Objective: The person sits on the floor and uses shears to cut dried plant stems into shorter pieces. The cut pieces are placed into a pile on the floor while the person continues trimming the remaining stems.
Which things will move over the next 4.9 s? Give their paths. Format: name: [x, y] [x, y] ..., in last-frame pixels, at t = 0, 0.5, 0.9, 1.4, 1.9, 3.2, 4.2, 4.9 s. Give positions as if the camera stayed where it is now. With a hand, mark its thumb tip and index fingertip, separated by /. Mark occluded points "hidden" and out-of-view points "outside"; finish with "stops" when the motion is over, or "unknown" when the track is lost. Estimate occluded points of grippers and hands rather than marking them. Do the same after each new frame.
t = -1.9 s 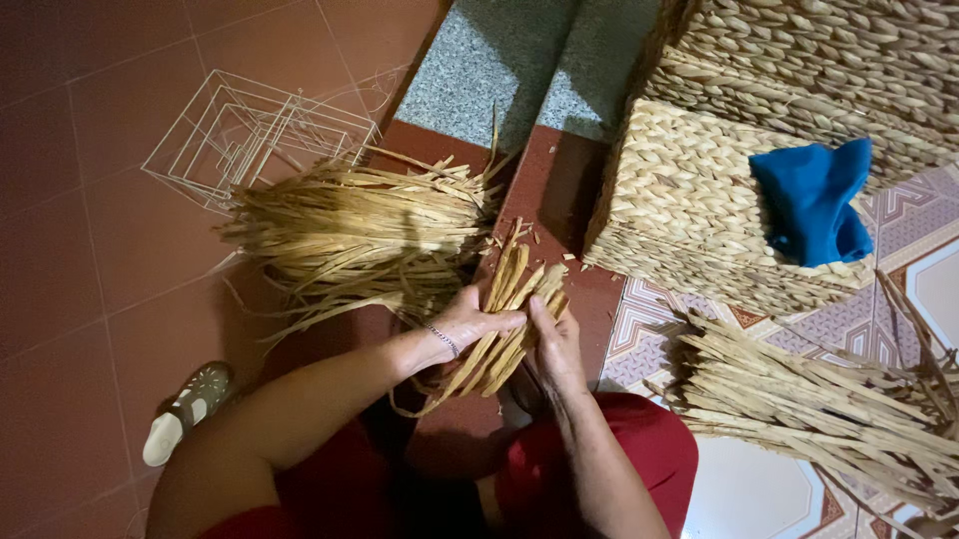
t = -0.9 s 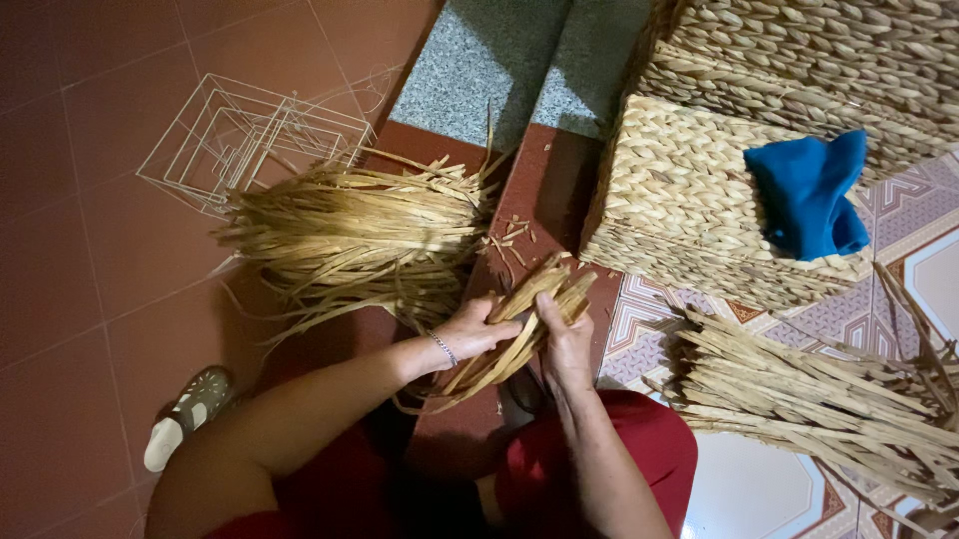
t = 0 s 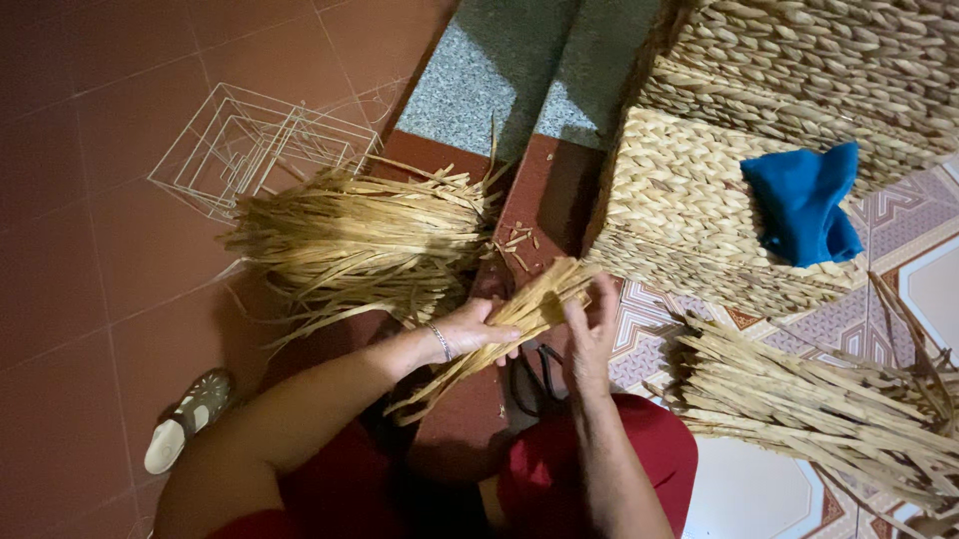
bundle of dried plant stems: [501, 326] [497, 359] [491, 327] [447, 280] [428, 275] [467, 290] [469, 294] [472, 303]
black-handled shears: [529, 361] [529, 361] [529, 361] [516, 347] [517, 353] [540, 340] [543, 343] [550, 348]
left hand: [520, 333]/[517, 330] [513, 378]/[508, 366] [509, 343]/[510, 343] [478, 294]/[479, 286] [459, 283]/[457, 282] [493, 296]/[484, 290] [495, 290]/[494, 295] [501, 303]/[500, 315]
right hand: [569, 301]/[592, 268] [564, 308]/[558, 309] [604, 297]/[591, 301] [532, 365]/[548, 342] [522, 354]/[548, 338] [545, 343]/[533, 328] [555, 346]/[526, 331] [556, 347]/[528, 333]

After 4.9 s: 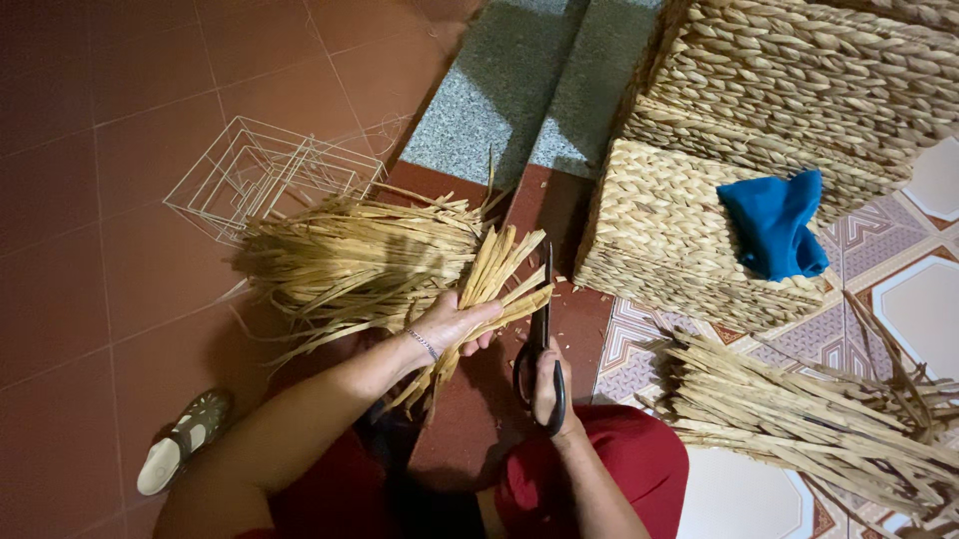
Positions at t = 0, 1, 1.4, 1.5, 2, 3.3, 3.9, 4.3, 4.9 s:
bundle of dried plant stems: [472, 308] [480, 321] [481, 321] [480, 319] [467, 309] [478, 321] [472, 329] stops
black-handled shears: [544, 340] [560, 334] [564, 335] [570, 333] [536, 343] [542, 343] [528, 345] [529, 347] [549, 345]
left hand: [500, 308]/[498, 320] [501, 327]/[495, 335] [503, 326]/[493, 333] [504, 323]/[496, 333] [489, 292]/[488, 298] [501, 314]/[497, 324] [489, 314]/[493, 335] [485, 331]/[481, 355] [485, 334]/[492, 320]
right hand: [551, 350]/[524, 340] [559, 349]/[548, 322] [566, 342]/[551, 340] [578, 346]/[555, 333] [546, 362]/[521, 346] [543, 353]/[524, 338] [531, 360]/[524, 325] [524, 364]/[528, 332] [549, 354]/[534, 341]

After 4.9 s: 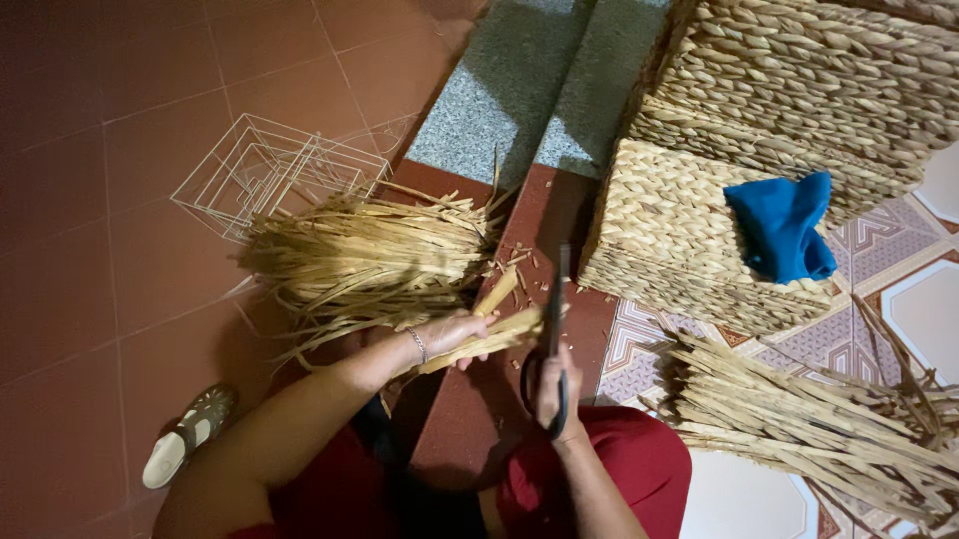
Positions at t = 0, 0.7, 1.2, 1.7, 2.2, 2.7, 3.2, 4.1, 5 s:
bundle of dried plant stems: [474, 332] [446, 290] [402, 243] [383, 251] [373, 270] [396, 282] [422, 270] [379, 271] [511, 334]
black-handled shears: [551, 346] [519, 343] [517, 352] [523, 366] stops
short flat dried stem piece: hidden hidden hidden hidden [414, 278] [433, 262] [654, 243] [670, 220] [670, 220]
left hand: [487, 333]/[495, 319] [465, 290]/[467, 294] [435, 248]/[431, 235] [412, 247]/[431, 249] [400, 263]/[421, 263] [431, 283]/[435, 264] [449, 260]/[461, 268] [383, 238]/[403, 248] [387, 249]/[347, 187]
right hand: [551, 355]/[537, 341] [518, 361]/[539, 346] [516, 376]/[533, 357] [447, 360]/[466, 337] [451, 342]/[444, 339] [441, 341]/[446, 337] [630, 279]/[634, 291] [427, 369]/[429, 339] [520, 340]/[491, 318]

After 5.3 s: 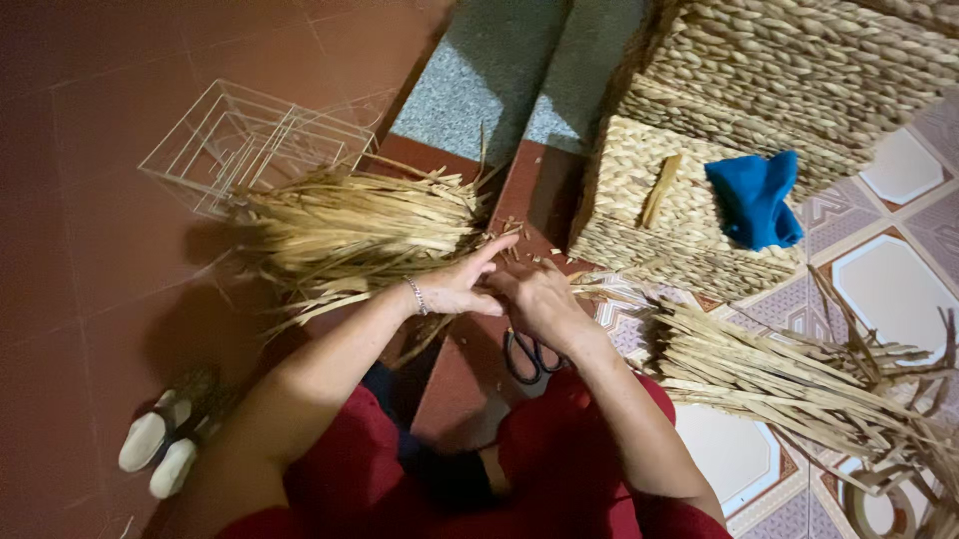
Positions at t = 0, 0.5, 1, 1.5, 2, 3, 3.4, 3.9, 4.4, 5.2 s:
bundle of dried plant stems: [509, 287] [476, 245] [470, 247] [469, 246] [466, 251] [473, 257] [474, 265] [464, 249] stops
black-handled shears: [524, 335] [524, 335] [516, 322] [531, 330] [565, 324] [572, 298] [550, 301] [572, 303] [540, 310] [536, 307]
left hand: [501, 314]/[519, 234] [490, 243]/[493, 250] [481, 229]/[490, 245] [482, 225]/[498, 232] [481, 236]/[483, 244] [483, 249]/[481, 246] [491, 258]/[494, 241] [481, 246]/[474, 256] [478, 247]/[474, 233] [480, 253]/[471, 227]
right hand: [508, 304]/[486, 280] [584, 277]/[591, 275] [524, 355]/[539, 326] [522, 343]/[532, 334] [564, 341]/[554, 317] [579, 305]/[555, 293] [558, 309]/[537, 297] [582, 310]/[556, 298] [557, 320]/[523, 306] [562, 316]/[518, 304]

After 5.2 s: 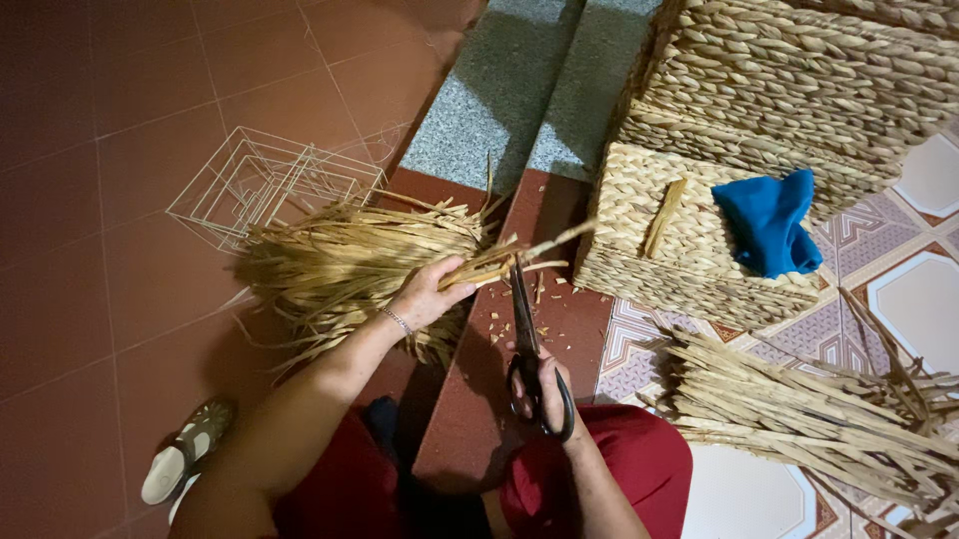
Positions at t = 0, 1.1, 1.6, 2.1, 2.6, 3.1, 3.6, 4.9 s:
bundle of dried plant stems: [454, 280] [460, 289] [450, 286] [446, 293] [444, 285] [445, 293] [425, 259] [424, 231]
black-handled shears: [527, 347] [547, 351] [567, 332] [577, 334] [574, 335] [572, 335] [572, 337] [532, 346]
left hand: [473, 290]/[466, 263] [481, 301]/[479, 292] [464, 298]/[465, 295] [459, 303]/[463, 296] [460, 296]/[462, 291] [461, 303]/[464, 302] [440, 270]/[433, 282] [435, 248]/[441, 245]
right hand: [552, 358]/[511, 343] [565, 355]/[530, 348] [588, 338]/[550, 335] [591, 338]/[560, 337] [595, 343]/[556, 330] [591, 344]/[559, 344] [598, 343]/[556, 329] [523, 373]/[546, 341]

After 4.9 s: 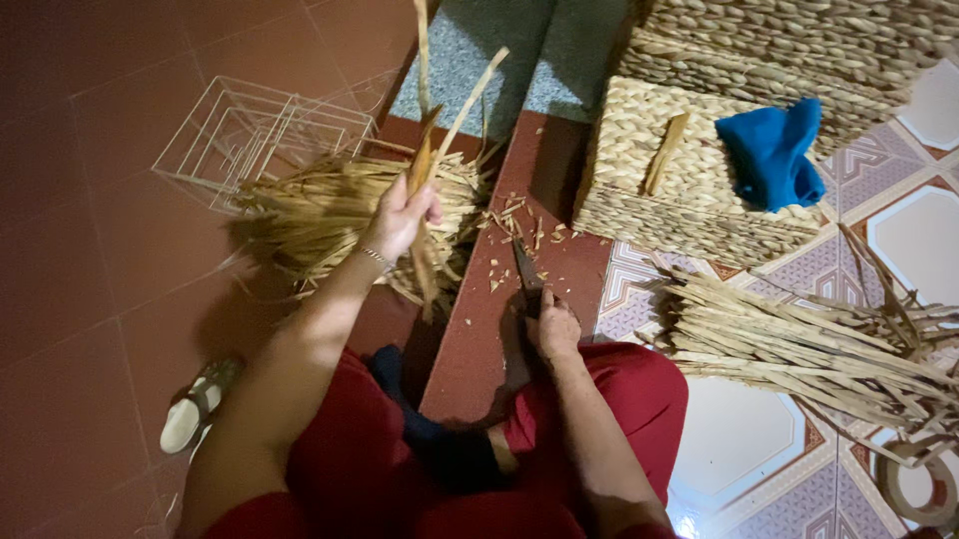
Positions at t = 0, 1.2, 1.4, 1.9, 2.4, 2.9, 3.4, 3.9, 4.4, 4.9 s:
bundle of dried plant stems: [420, 177] [804, 341] [850, 356] [830, 348] [830, 348] hidden hidden hidden hidden hidden
small handful of dried plant stems: hidden hidden hidden hidden hidden [385, 268] [385, 268] [385, 268] [380, 266] [419, 239]
left hand: [431, 187]/[438, 184] [536, 289]/[541, 246] [532, 293]/[538, 251] [524, 291]/[531, 253] [438, 237]/[439, 214] [392, 268]/[391, 250] [384, 273]/[382, 242] [388, 270]/[392, 240] [392, 270]/[387, 257] [438, 249]/[425, 226]
right hand: [524, 315]/[546, 283] [830, 324]/[816, 341] [881, 356]/[872, 369] [882, 367]/[871, 377] [825, 348]/[863, 360] [604, 253]/[603, 252] [579, 250]/[577, 253] [571, 249]/[568, 254] [570, 251]/[567, 256] [547, 272]/[545, 273]

